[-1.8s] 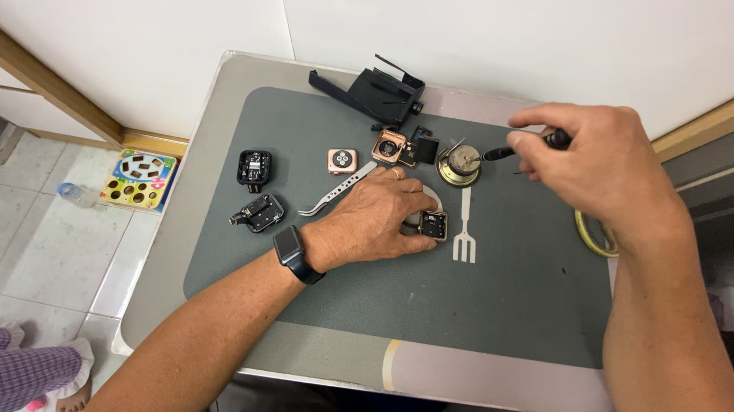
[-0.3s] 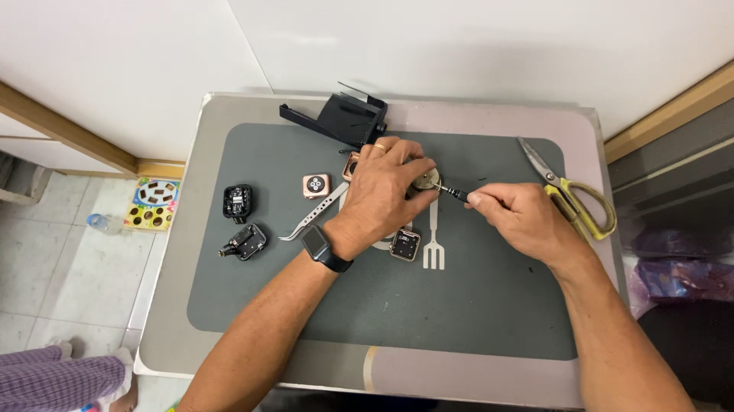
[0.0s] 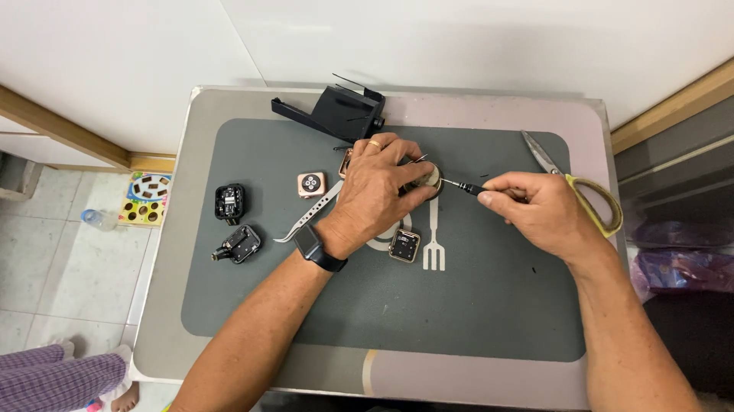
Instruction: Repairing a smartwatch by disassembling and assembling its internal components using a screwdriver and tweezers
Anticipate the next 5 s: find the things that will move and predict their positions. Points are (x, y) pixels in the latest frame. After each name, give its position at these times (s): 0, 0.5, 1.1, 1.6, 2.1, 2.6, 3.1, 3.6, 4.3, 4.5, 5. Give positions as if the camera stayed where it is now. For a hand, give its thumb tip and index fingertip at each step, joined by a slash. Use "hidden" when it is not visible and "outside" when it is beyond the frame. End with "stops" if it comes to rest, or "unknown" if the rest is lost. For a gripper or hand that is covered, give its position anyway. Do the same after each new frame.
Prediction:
left hand: (430, 190)/(431, 172) (434, 192)/(431, 167) (426, 175)/(430, 175) (415, 173)/(422, 162) (434, 188)/(435, 173) (424, 172)/(424, 168) (397, 169)/(400, 163) (388, 172)/(389, 167) (385, 268)/(396, 221) (394, 265)/(408, 219) (409, 264)/(411, 226)
right hand: (487, 196)/(480, 194) (484, 193)/(491, 216) (483, 190)/(494, 219) (475, 200)/(474, 193) (470, 201)/(472, 195) (476, 194)/(478, 191) (566, 233)/(570, 229) (641, 251)/(639, 242) (637, 287)/(630, 270) (594, 263)/(587, 244) (491, 183)/(498, 189)

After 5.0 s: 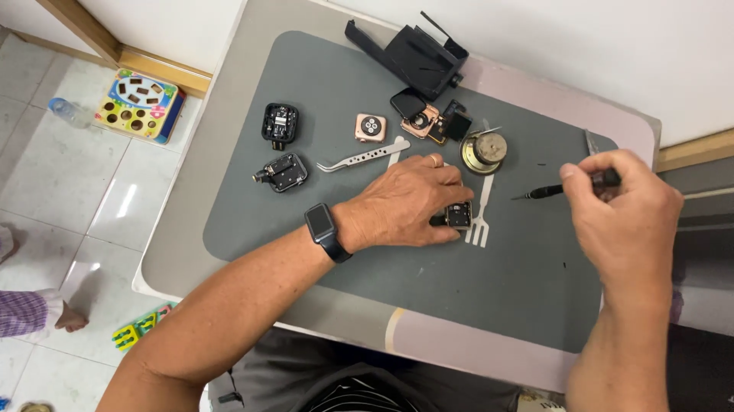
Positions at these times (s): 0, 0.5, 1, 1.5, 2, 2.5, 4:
black precision screwdriver: (568, 188) (573, 195) (544, 208) (522, 208) (525, 207) (519, 208) (516, 203)
left hand: (457, 233)/(467, 196) (457, 239)/(461, 198) (457, 235)/(445, 210) (456, 237)/(453, 207) stops
right hand: (571, 171)/(578, 178) (561, 178)/(604, 150) (541, 184)/(575, 174) (520, 184)/(541, 172) (521, 184)/(547, 171) (515, 188)/(538, 172) (511, 194)/(514, 170)

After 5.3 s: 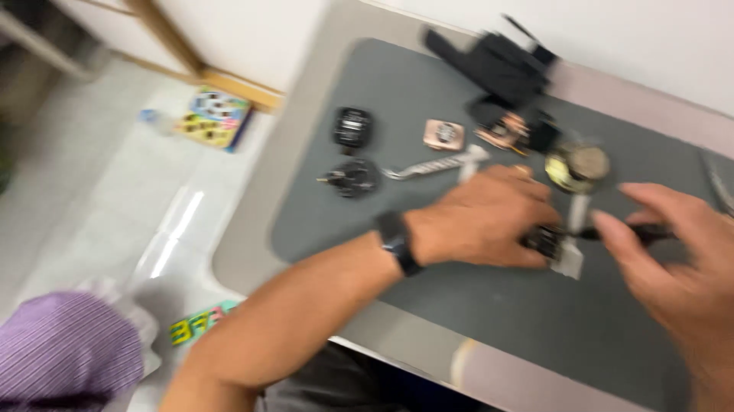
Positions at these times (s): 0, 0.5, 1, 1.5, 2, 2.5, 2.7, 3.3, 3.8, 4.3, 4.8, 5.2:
black precision screwdriver: (622, 233) (626, 231) (625, 229) (621, 236) (617, 237) (617, 236) (614, 237) (619, 236) (620, 238) (658, 231) (696, 191) (688, 190)
left hand: (543, 260)/(546, 232) (545, 267)/(540, 237) (546, 266)/(542, 237) (544, 265)/(541, 236) (540, 267)/(543, 233) (542, 268)/(543, 232) (541, 268)/(538, 234) (543, 266)/(537, 235) (544, 264)/(540, 236) (543, 265)/(537, 233) (552, 274)/(542, 237) (553, 273)/(545, 235)
right hand: (605, 215)/(625, 186) (615, 220)/(637, 182) (626, 224)/(628, 186) (612, 221)/(628, 189) (627, 217)/(622, 197) (625, 223)/(620, 193) (620, 219)/(624, 189) (613, 212)/(634, 190) (605, 215)/(626, 200) (664, 201)/(691, 183) (714, 172)/outside (700, 174)/outside

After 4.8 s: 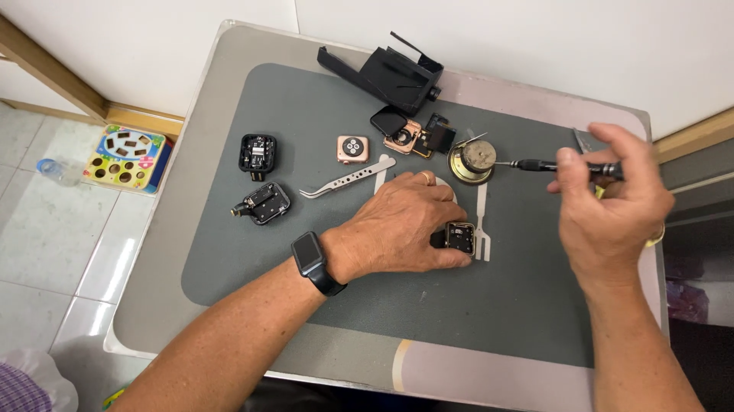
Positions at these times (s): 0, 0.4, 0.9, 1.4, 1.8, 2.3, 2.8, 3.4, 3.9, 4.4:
black precision screwdriver: (562, 167) (556, 167) (547, 168) (547, 165) (537, 164) (542, 162) (553, 155) (554, 155) (573, 153) (574, 150)
left hand: (467, 261)/(455, 228) (467, 260)/(457, 226) (467, 258)/(459, 226) (469, 254)/(457, 225) (465, 189)/(458, 174) (474, 166)/(477, 162) (471, 164)/(478, 158) (468, 164)/(477, 153) (457, 157)/(478, 150) (449, 159)/(478, 159)
right hand: (571, 149)/(592, 130) (561, 152)/(581, 130) (547, 153)/(571, 130) (552, 153)/(580, 126) (547, 151)/(568, 125) (553, 150)/(570, 123) (565, 141)/(580, 119) (571, 141)/(585, 118) (597, 140)/(601, 119) (596, 140)/(592, 124)

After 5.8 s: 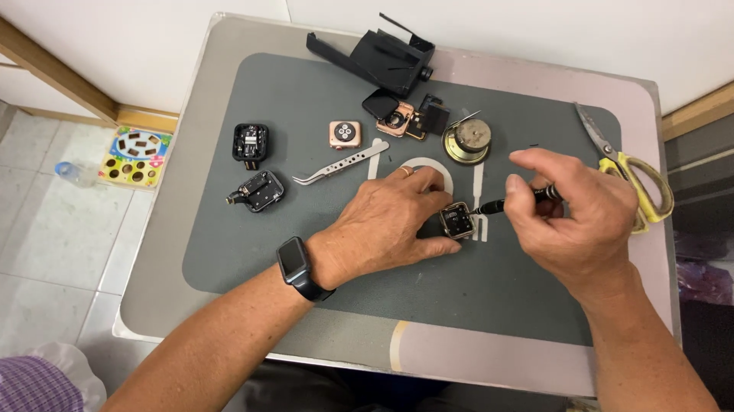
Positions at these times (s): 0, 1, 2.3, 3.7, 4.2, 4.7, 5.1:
black precision screwdriver: (516, 201) (511, 199) (508, 213) (506, 272) (509, 278) (507, 267) (504, 264)
open gold-rimmed smartwatch body with black internals: (456, 220) (458, 219) (457, 234) (465, 277) stops
left hand: (455, 250)/(442, 208) (454, 239)/(454, 204) (458, 256)/(457, 224) (466, 310)/(483, 256) (470, 307)/(481, 249) stops
right hand: (523, 170)/(520, 158) (517, 169)/(510, 159) (502, 199)/(495, 164) (496, 275)/(489, 218) (510, 280)/(486, 223) (504, 265)/(484, 215) (508, 265)/(484, 212)

